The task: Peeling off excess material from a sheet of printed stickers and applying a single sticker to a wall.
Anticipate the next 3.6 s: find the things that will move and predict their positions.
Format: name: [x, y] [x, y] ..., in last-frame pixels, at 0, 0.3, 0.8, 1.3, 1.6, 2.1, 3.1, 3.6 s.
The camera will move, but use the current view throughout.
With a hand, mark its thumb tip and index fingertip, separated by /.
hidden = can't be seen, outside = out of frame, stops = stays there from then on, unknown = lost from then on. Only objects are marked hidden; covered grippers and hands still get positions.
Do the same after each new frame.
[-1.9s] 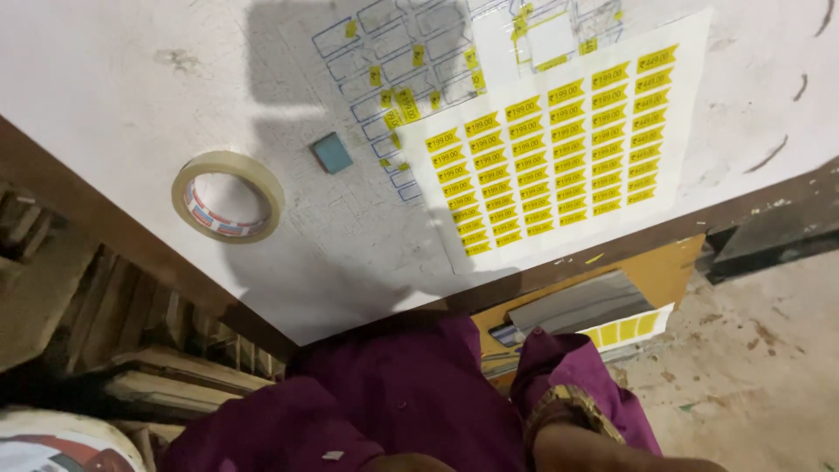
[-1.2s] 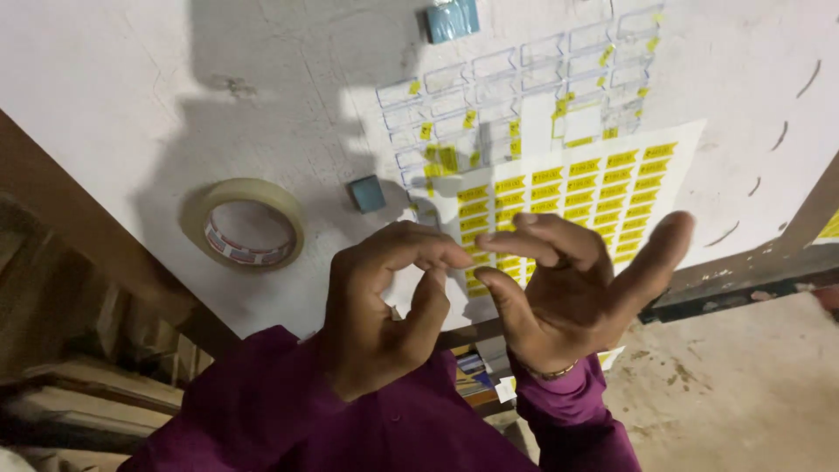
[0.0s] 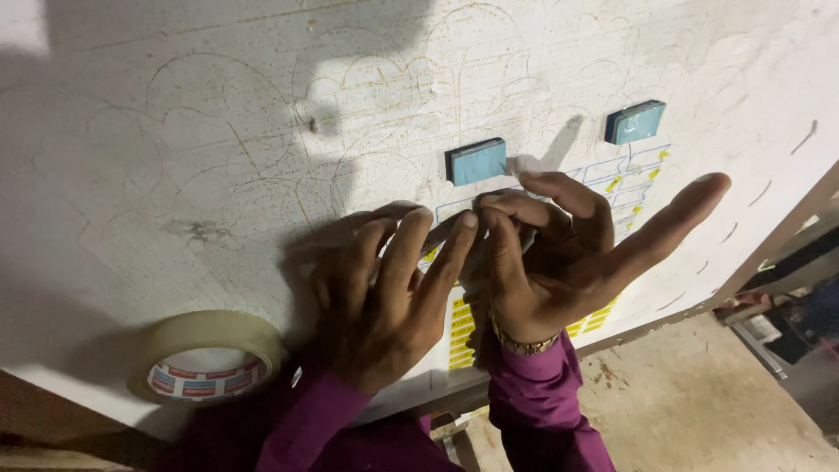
small metal blade: hidden hidden hidden hidden hidden [535, 462] [472, 469] hidden
left hand: [417, 254]/[465, 220] [430, 253]/[466, 213] [414, 314]/[443, 287] outside outside outside outside outside/[479, 450]
right hand: [506, 204]/[702, 199] [519, 190]/[731, 210] [494, 221]/[753, 194] [611, 456]/[628, 359] outside/[605, 401] [534, 460]/[591, 429] outside [504, 458]/[571, 415]

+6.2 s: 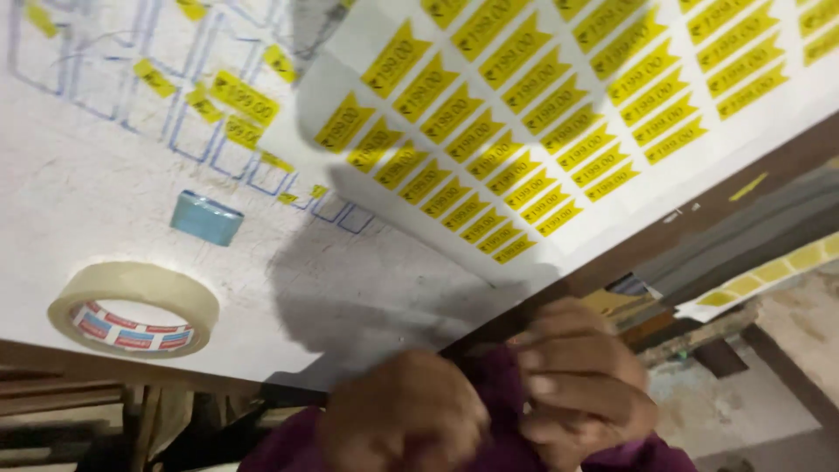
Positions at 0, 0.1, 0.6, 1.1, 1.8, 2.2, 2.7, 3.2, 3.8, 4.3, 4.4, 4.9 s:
right hand: [544, 417]/[573, 373] [512, 400]/[527, 360] [457, 363]/[469, 349] [485, 356]/[492, 331] [452, 390]/[463, 379] [478, 346]/[478, 330] [414, 307]/[407, 237] [301, 234]/[288, 191] [282, 197]/[271, 163] [274, 220]/[288, 161] [295, 247]/[326, 162] [428, 298]/[585, 250]

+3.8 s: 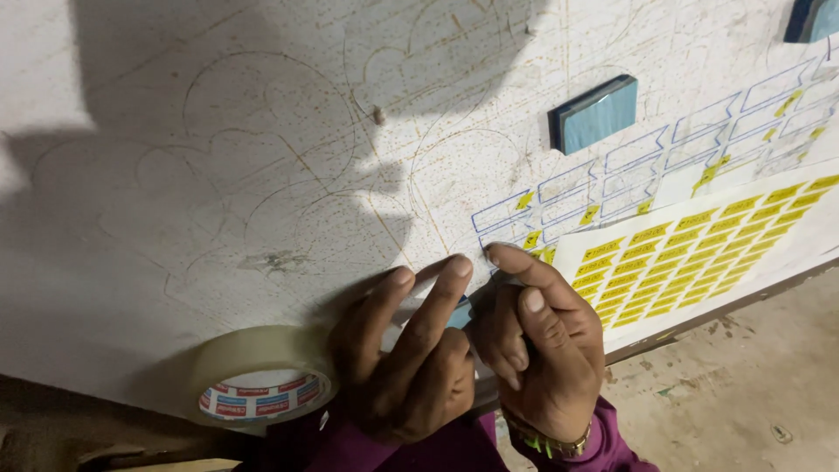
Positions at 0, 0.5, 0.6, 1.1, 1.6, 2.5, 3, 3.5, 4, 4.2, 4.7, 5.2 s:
sheet of yellow price stickers: [682, 256] [682, 256] [682, 256] [682, 256] [682, 256] [682, 256] [682, 256] [649, 251] [661, 248] [644, 262] stops
small metal blade: hidden hidden hidden hidden [624, 434] [605, 402] [597, 388] [609, 400] [606, 403] [614, 409] [604, 410] [606, 402]
left hand: [443, 322]/[436, 351] [461, 314]/[443, 328] [452, 310]/[435, 330] [464, 328]/[460, 351] outside [559, 447]/[585, 437] [618, 334]/[653, 300] [640, 343]/[647, 334] [572, 309]/[555, 317] [556, 335]/[559, 330] [577, 429]/[570, 436] [557, 400]/[572, 393]
right hand: [539, 293]/[499, 251] [520, 308]/[503, 250] [550, 338]/[569, 272] [601, 383]/[747, 377] [612, 430]/[684, 412] [559, 435]/[637, 393] [600, 414]/[681, 418] [608, 405]/[698, 409] [608, 405]/[698, 414] [624, 412]/[718, 427] [619, 414]/[725, 431] [619, 413]/[731, 425]

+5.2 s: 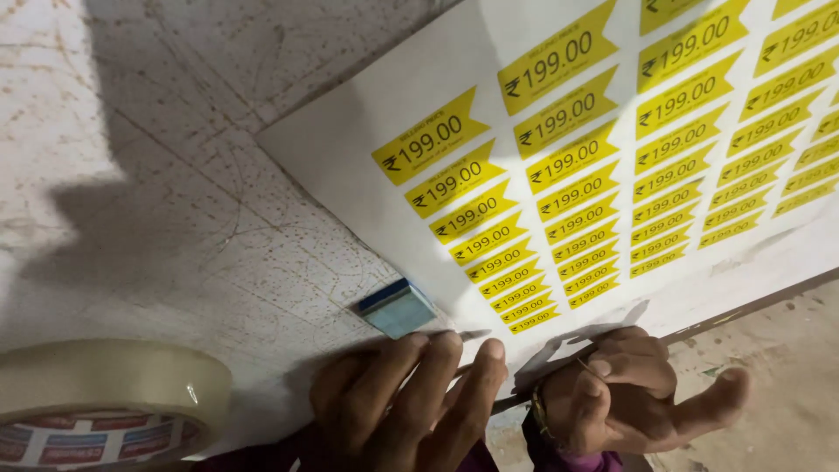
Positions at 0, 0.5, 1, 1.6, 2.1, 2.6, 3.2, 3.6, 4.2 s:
sheet of yellow price stickers: [610, 177] [610, 177] [610, 177] [605, 177] [626, 187] [622, 133] [534, 118] [526, 112] [516, 85]
small metal blade: [583, 364] hidden hidden hidden hidden [479, 343] [411, 367] [390, 381] [474, 288]
left hand: [489, 361]/[500, 349] [513, 371]/[495, 361] [514, 368]/[491, 362] [494, 369]/[483, 352] [480, 395]/[492, 386] [341, 325]/[304, 331] [242, 309]/[196, 314] [211, 322]/[188, 315] [207, 329]/[165, 321]
right hand: [596, 376]/[745, 380] [602, 407]/[754, 411] [600, 416]/[751, 424] [597, 399]/[739, 395] [598, 384]/[700, 393] [523, 375]/[590, 412] [410, 359]/[446, 362] [390, 359]/[422, 370] [488, 283]/[584, 298]

